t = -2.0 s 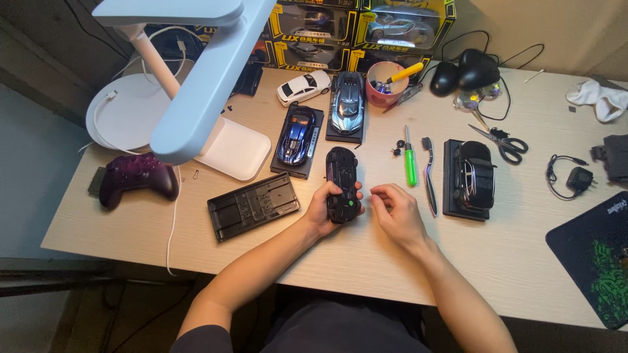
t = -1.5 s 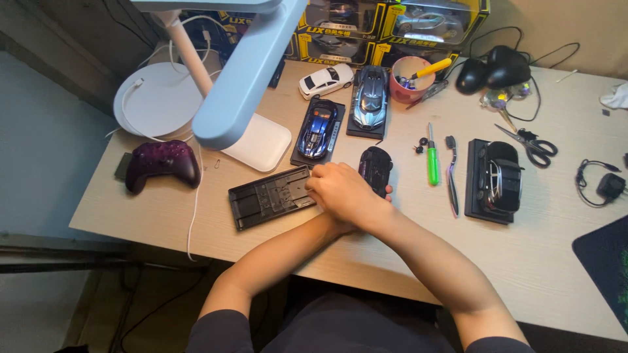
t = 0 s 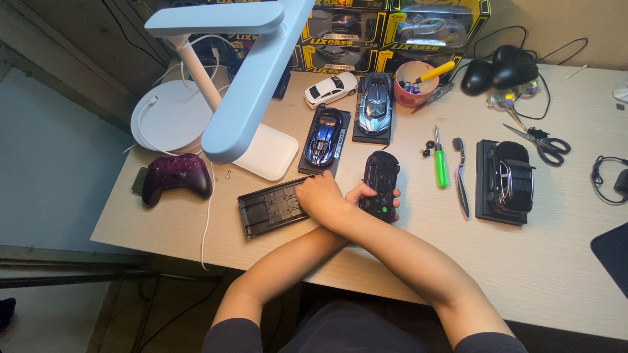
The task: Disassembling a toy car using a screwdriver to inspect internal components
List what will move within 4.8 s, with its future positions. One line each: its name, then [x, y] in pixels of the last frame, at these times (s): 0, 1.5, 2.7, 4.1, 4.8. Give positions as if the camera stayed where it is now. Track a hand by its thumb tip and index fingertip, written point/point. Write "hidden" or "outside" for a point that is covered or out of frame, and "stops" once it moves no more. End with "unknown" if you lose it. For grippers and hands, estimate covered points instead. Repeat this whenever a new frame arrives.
left hand: [373, 190]/[396, 189] [375, 202]/[398, 190] [377, 204]/[397, 191] [371, 199]/[401, 192] [369, 197]/[400, 191]
right hand: [307, 193]/[309, 199] [416, 147]/[414, 142] [398, 158]/[399, 158] [396, 153]/[394, 154] [398, 152]/[396, 154]

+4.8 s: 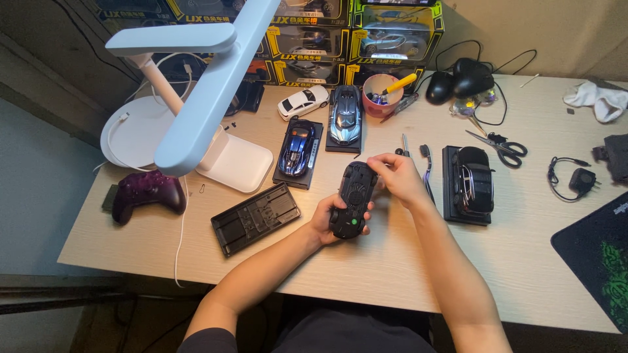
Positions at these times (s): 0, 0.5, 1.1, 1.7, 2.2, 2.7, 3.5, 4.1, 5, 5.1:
black toy car: [353, 200] [340, 190] [303, 177] [249, 154] [258, 155] [244, 152] [243, 155] [246, 151] [252, 150] [258, 152]
left hand: [342, 205]/[372, 198] [326, 180]/[354, 182] [272, 168]/[314, 164] [223, 149]/[254, 129] [233, 147]/[266, 130] [216, 145]/[248, 127] [226, 149]/[246, 133] [224, 144]/[253, 131] [230, 141]/[262, 128] [234, 144]/[268, 130]
right hand: [369, 161]/[367, 163] [394, 160]/[398, 155] [343, 179]/[342, 166] [333, 195]/[332, 181] [416, 151]/[416, 147] [335, 194]/[331, 186] [271, 203]/[274, 200] [271, 201]/[277, 203] [285, 197]/[285, 195] [306, 194]/[305, 192]

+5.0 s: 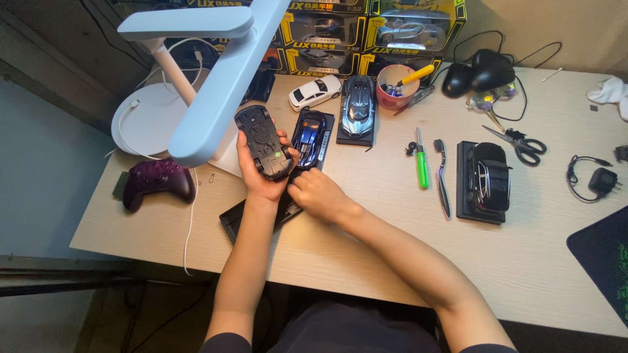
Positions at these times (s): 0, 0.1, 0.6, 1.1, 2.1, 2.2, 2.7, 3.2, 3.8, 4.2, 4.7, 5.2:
black toy car: [263, 142] [268, 144] [356, 169] [355, 167] [355, 167] [354, 167] [356, 168] [358, 170] [361, 173] stops
green-handled screwdriver: [421, 162] [421, 162] [421, 162] [421, 162] [421, 162] [421, 162] [421, 162] [419, 162] [461, 125] [395, 127] stops
left hand: [241, 133]/[273, 120] [245, 135]/[279, 121] [337, 151]/[371, 156] [336, 153]/[367, 157] [338, 155]/[369, 159] [338, 155]/[367, 159] [337, 153]/[369, 159] [339, 153]/[371, 161] [343, 154]/[374, 164] [349, 154]/[378, 165] stops
right hand: [295, 190]/[295, 188] [317, 188]/[315, 186] [388, 183]/[387, 176] [373, 195]/[372, 193] [364, 199]/[365, 196] [366, 200]/[367, 191] [398, 178]/[396, 174] [415, 182]/[427, 183] [482, 121]/[480, 120] [409, 117]/[408, 117] stops

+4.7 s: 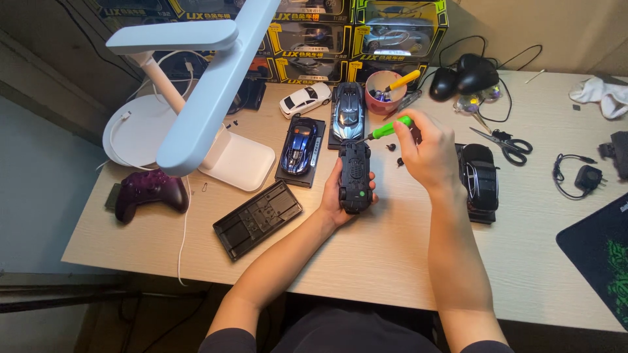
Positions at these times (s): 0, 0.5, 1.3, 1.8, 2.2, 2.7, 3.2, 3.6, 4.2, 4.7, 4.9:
black toy car: [355, 177] [356, 177] [359, 179] [359, 179] [361, 179] [367, 185] stops
green-handled screwdriver: [386, 129] [388, 129] [393, 135] [389, 138] [387, 140] [411, 137] [414, 143] stops
left hand: [340, 158]/[368, 167] [341, 158]/[368, 167] [346, 158]/[373, 171] [346, 158]/[373, 170] [347, 158]/[373, 170] [359, 163]/[383, 181] stops
right hand: [399, 120]/[398, 120] [401, 120]/[400, 120] [405, 126]/[405, 129] [396, 134]/[394, 130] [391, 138]/[388, 131] [420, 121]/[427, 129] [421, 127]/[441, 143] [417, 126]/[430, 128] [421, 135]/[435, 136] [419, 132]/[435, 138] [417, 139]/[425, 136]

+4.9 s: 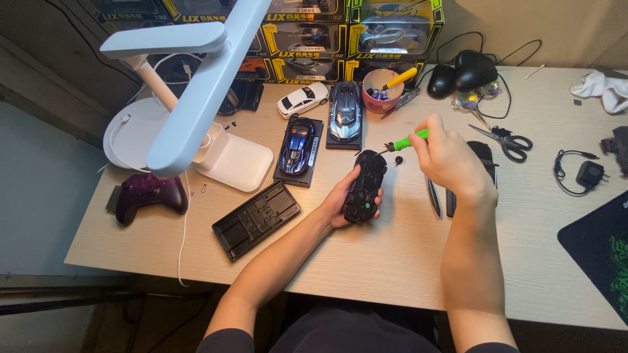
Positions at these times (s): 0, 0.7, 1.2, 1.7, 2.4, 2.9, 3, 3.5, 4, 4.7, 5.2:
black toy car: [364, 186] [365, 187] [365, 187] [364, 186] [364, 187] [365, 187] [364, 187] [364, 186] [364, 186] [364, 187] [355, 177]
green-handled screwdriver: [405, 142] [405, 144] [407, 141] [403, 141] [402, 142] [405, 139] [403, 142] [404, 142] [404, 144] [406, 146] [408, 169]
left hand: [359, 165]/[381, 186] [360, 165]/[382, 187] [360, 166]/[382, 187] [360, 164]/[381, 186] [360, 164]/[381, 186] [361, 165]/[382, 186] [361, 166]/[381, 186] [360, 165]/[381, 186] [361, 166]/[381, 186] [362, 167]/[382, 189] [343, 158]/[366, 165]
right hand: [413, 138]/[421, 134] [408, 137]/[425, 136] [408, 142]/[423, 128] [411, 138]/[418, 130] [405, 135]/[418, 132] [400, 135]/[419, 124] [406, 133]/[418, 131] [407, 141]/[417, 129] [407, 139]/[423, 137] [409, 140]/[429, 140] [411, 174]/[418, 166]

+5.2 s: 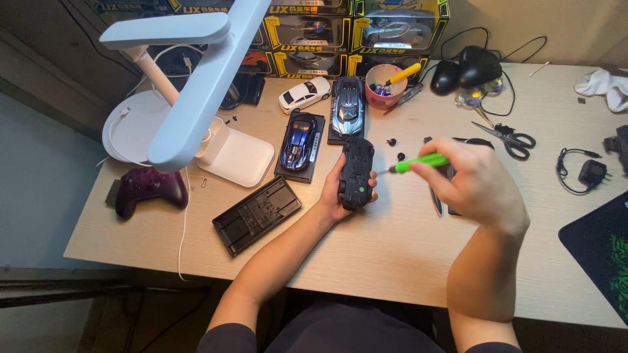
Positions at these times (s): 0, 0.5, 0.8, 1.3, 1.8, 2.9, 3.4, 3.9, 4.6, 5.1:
green-handled screwdriver: [411, 165] [380, 186] [379, 186] [378, 190] [378, 194] [375, 195] [372, 197] [375, 194] stops
left hand: [345, 153]/[368, 161] [340, 153]/[369, 164] [339, 154]/[369, 164] [339, 153]/[368, 162] [339, 153]/[370, 163] [329, 153]/[360, 161] stops
right hand: [414, 170]/[422, 162] [373, 189]/[387, 183] [373, 190]/[386, 184] [373, 194]/[389, 188] [373, 197]/[388, 190] [372, 196]/[384, 188] [375, 201]/[383, 194] [370, 192]/[399, 192] [371, 192]/[396, 190] [374, 197]/[388, 187]

